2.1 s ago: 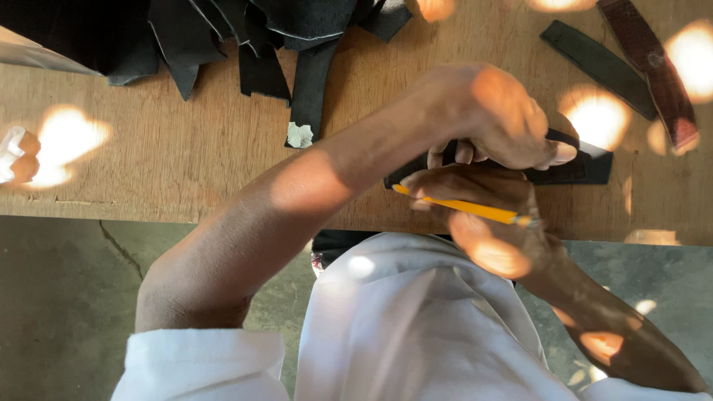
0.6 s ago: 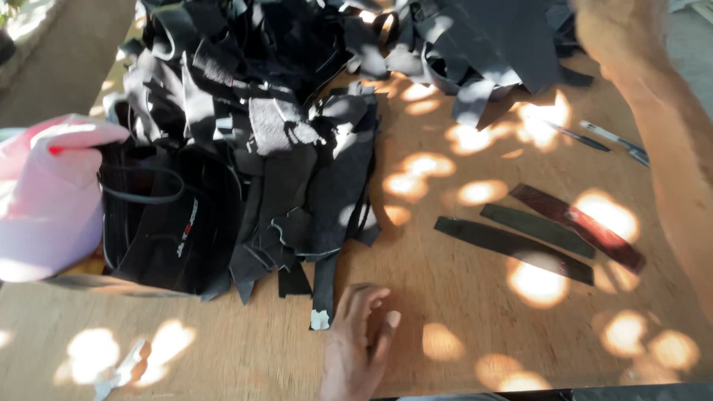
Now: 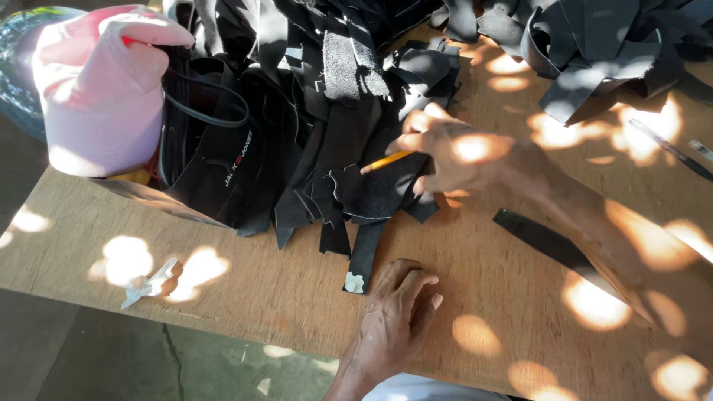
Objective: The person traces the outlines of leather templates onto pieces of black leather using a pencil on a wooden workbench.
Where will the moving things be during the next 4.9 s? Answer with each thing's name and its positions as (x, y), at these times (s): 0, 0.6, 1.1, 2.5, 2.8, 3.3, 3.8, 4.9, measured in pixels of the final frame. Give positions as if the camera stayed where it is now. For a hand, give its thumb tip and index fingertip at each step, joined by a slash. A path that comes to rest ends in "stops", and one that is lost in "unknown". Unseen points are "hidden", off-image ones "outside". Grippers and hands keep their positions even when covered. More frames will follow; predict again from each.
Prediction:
yellow pencil: (387, 162) (473, 23) (667, 282) outside (652, 207) (608, 229) (553, 257) outside
long irregular black leather piece: (396, 145) (437, 87) (515, 258) (545, 320) stops
red-brown leather template: (632, 229) (632, 229) (632, 229) (632, 229) (632, 229) (588, 244) (540, 259) (498, 281)
left hand: (437, 298)/(431, 280) (386, 283)/(317, 233) (412, 245)/(409, 237) (418, 279)/(413, 269) (404, 278)/(401, 267) (397, 273)/(389, 254) (460, 259)/(453, 239) (439, 316)/(425, 253)
right hand: (421, 185)/(390, 150) (451, 56)/(454, 39) (633, 311)/(630, 273) (697, 266)/(712, 262) (634, 233)/(641, 223) (569, 229)/(573, 212) (572, 259)/(568, 249) (580, 390)/(554, 344)

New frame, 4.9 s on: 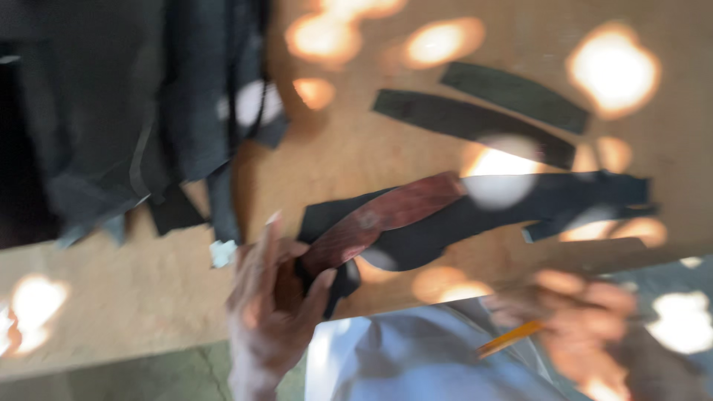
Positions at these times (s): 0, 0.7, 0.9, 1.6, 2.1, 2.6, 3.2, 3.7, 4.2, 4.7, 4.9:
yellow pencil: (510, 338) (474, 289) (479, 266) (490, 288) (496, 294) (471, 274) (461, 266) (455, 277) outside (551, 141) (560, 116)
red-brown leather template: (379, 217) (399, 209) (395, 214) (369, 238) (366, 238) (353, 254) (348, 242) (376, 231) (427, 225) stops
left hand: (325, 275)/(271, 216) (329, 266)/(285, 206) (324, 275)/(281, 217) (305, 288)/(249, 229) (311, 275)/(251, 224) (319, 311)/(267, 257) (309, 292)/(263, 247) (312, 292)/(271, 249) (371, 264)/(344, 202) (416, 284)/(397, 188) (411, 279)/(388, 187)
right hand: (493, 304)/(460, 267) (489, 284)/(490, 212) (488, 264)/(502, 188) (469, 250)/(469, 208) (468, 254)/(471, 216) (466, 246)/(460, 212) (458, 254)/(447, 205) (467, 263)/(456, 206) (659, 215)/(696, 159) (566, 172)/(589, 138) (557, 162)/(595, 123)

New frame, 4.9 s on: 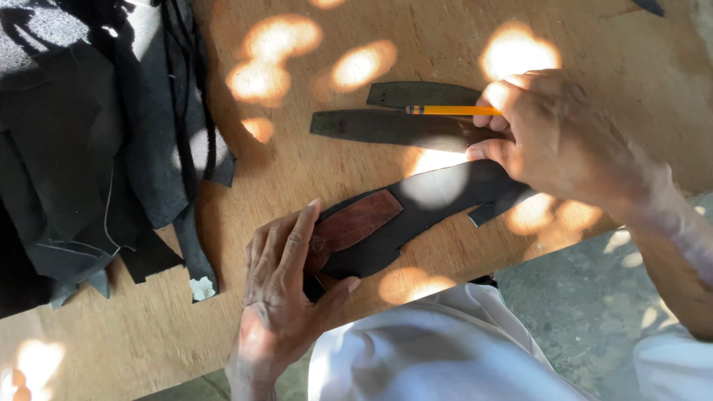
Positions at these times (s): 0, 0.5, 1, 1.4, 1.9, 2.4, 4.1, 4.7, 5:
yellow pencil: (455, 110) (589, 89) (565, 108) (478, 123) (506, 100) (522, 23) hidden (670, 35) (564, 99)
long irregular black leather piece: (418, 206) (418, 206) (418, 206) (418, 206) (418, 206) (418, 206) (536, 114) (514, 115) (419, 182)
red-brown leather template: (340, 231) (340, 231) (340, 231) (314, 245) (308, 241) (302, 199) (279, 153) stops
long dark leather template: (407, 129) (481, 160) (486, 173) (466, 169) (479, 141) (474, 81) hidden (558, 60) (484, 148)
left hand: (355, 283)/(312, 203) (310, 314)/(248, 223) (319, 307)/(262, 226) (323, 284)/(287, 227) (312, 284)/(286, 225) (281, 228)/(266, 196) (402, 104)/(398, 33) (461, 188)/(494, 126) (381, 276)/(375, 218)
right hand: (465, 151)/(485, 111) (575, 127)/(560, 117) (562, 156)/(561, 133) (500, 184)/(503, 144) (512, 157)/(513, 122) (513, 84)/(520, 81) (522, 111)/(515, 105) (630, 90)/(613, 91) (532, 139)/(528, 131)

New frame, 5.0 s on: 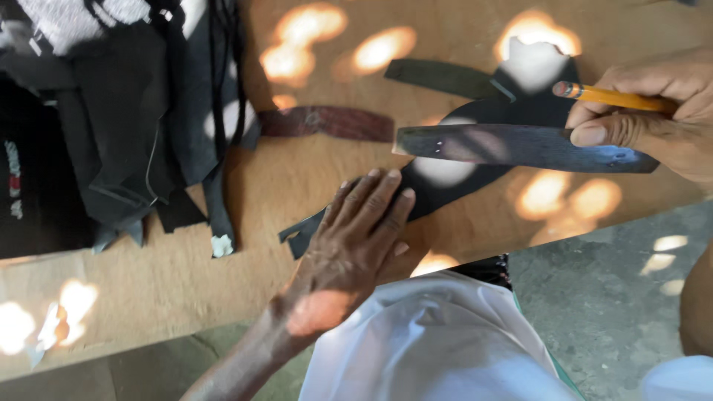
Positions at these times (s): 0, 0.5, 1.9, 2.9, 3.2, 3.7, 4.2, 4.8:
yellow pencil: (615, 98) (436, 135) (517, 158) (534, 151) (544, 156) (487, 175) (524, 171) (523, 174)
long irregular black leather piece: (451, 167) (425, 165) stops
long dark leather template: (524, 146) (403, 192) (424, 199) (401, 203) (406, 202) (382, 207) (394, 206) (384, 210)
left hand: (398, 244)/(402, 184) (285, 251)/(274, 212) (245, 238)/(240, 224) (292, 241)/(257, 214) (292, 245)/(248, 209) (297, 258)/(299, 230) (299, 258)/(302, 229) (292, 252)/(267, 206)
right hand: (574, 135)/(571, 128) (432, 159)/(425, 152) (496, 186)/(493, 164) (511, 171)/(511, 156) (519, 184)/(515, 178) (478, 192)/(474, 176) (494, 193)/(470, 171) (480, 187)/(466, 171)

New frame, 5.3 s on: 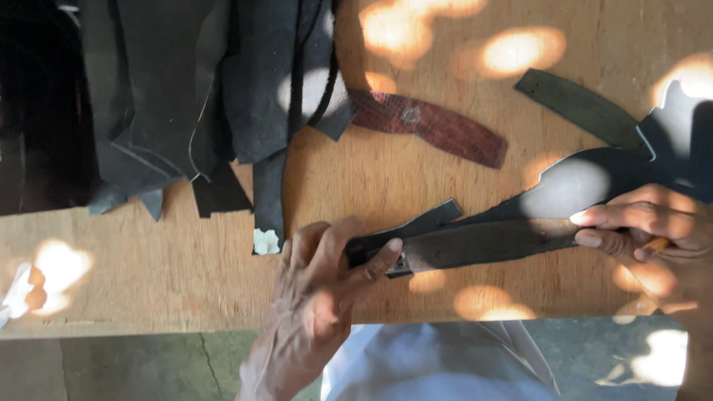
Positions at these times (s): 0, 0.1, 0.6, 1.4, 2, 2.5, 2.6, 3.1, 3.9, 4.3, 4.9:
yellow pencil: (656, 245) (654, 249) (651, 250) (573, 245) (367, 262) (369, 257) (384, 228) (420, 217) (693, 221) (607, 197) (464, 157)
long dark leather template: (490, 242) (489, 241) (498, 252) (457, 259) (393, 255) (391, 252) (398, 251) (424, 252) (481, 255) (471, 250) (450, 237)
left hand: (353, 285)/(402, 249) (357, 279)/(405, 248) (393, 289)/(416, 252) (492, 336)/(492, 276) (484, 350)/(493, 295) (484, 353)/(491, 292) (484, 348)/(491, 286) (480, 328)/(502, 264) (462, 312)/(506, 258) (465, 310)/(502, 250) (471, 318)/(493, 253)
right hand: (584, 239)/(584, 220) (585, 244)/(585, 225) (608, 252)/(604, 229) (442, 295)/(441, 279) (355, 288)/(353, 277) (356, 284)/(351, 276) (363, 267)/(361, 257) (408, 256)/(407, 244) (632, 236)/(623, 226) (594, 226)/(583, 207) (444, 208)/(437, 200)

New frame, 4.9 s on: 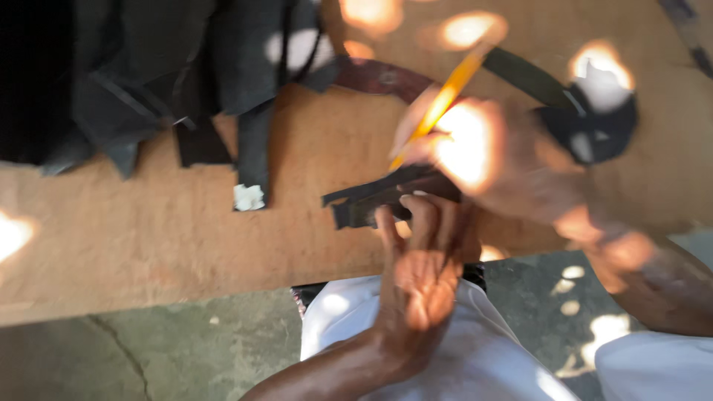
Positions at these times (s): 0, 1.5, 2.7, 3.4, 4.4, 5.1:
yellow pencil: (443, 100) (624, 229) (470, 252) (566, 239) (552, 185) (595, 23)
long dark leather template: (423, 189) (494, 206) (457, 204) (467, 204) (488, 200) (389, 177)
short dark green leather template: (529, 78) (529, 78) (529, 78) (529, 78) (529, 78) (550, 51)
left hand: (442, 262)/(460, 199) (466, 192)/(527, 192) (465, 177)/(521, 167) (458, 180)/(510, 169) (453, 236)/(455, 151) (334, 184)/(341, 127)
right hand: (426, 148)/(419, 142) (585, 222)/(578, 215) (429, 250)/(419, 246) (524, 231)/(525, 219) (555, 217)/(591, 176) (549, 104)/(581, 71)

